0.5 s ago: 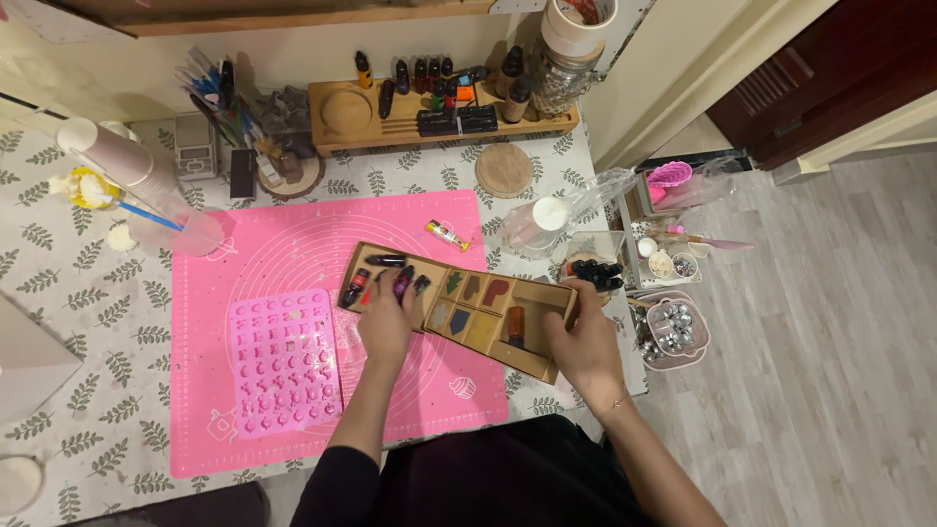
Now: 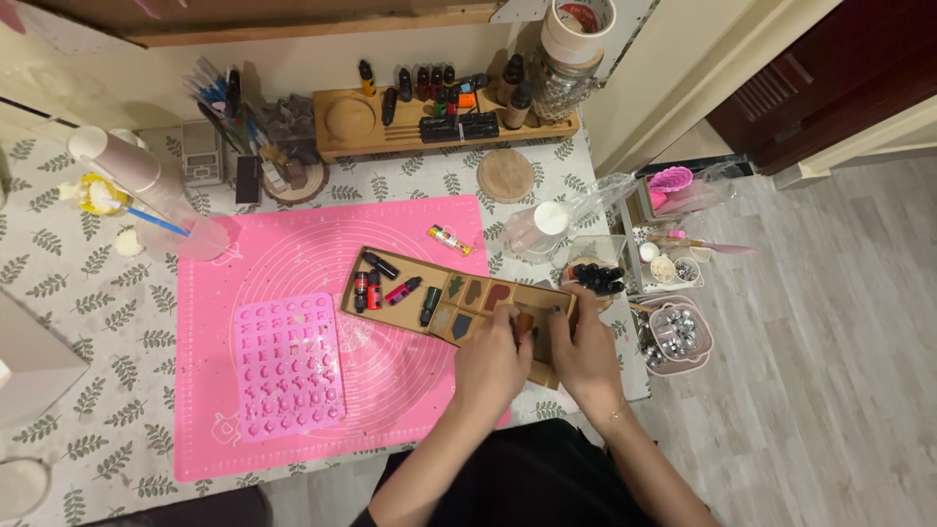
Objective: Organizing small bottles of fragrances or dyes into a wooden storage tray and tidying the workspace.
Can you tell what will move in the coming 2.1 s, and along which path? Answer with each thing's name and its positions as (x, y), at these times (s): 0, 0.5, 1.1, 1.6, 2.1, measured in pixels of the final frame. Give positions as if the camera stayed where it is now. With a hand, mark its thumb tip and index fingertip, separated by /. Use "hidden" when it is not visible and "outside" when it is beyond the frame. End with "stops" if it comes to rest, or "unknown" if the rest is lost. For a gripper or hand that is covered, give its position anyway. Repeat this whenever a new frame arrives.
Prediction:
wooden tray with colored shape cutouts: (502, 321) (563, 347) (613, 407) (597, 384) (597, 384)
small amber-brown bottle: (521, 325) (438, 298) (442, 298) (455, 302) (455, 302)
left hand: (529, 327)/(514, 310) (446, 299)/(431, 289) (432, 315)/(414, 302) (519, 366)/(503, 343) (486, 385)/(464, 372)
right hand: (558, 310)/(568, 285) (644, 345)/(647, 317) (691, 386)/(680, 364) (620, 311)/(654, 278) (583, 302)/(577, 272)

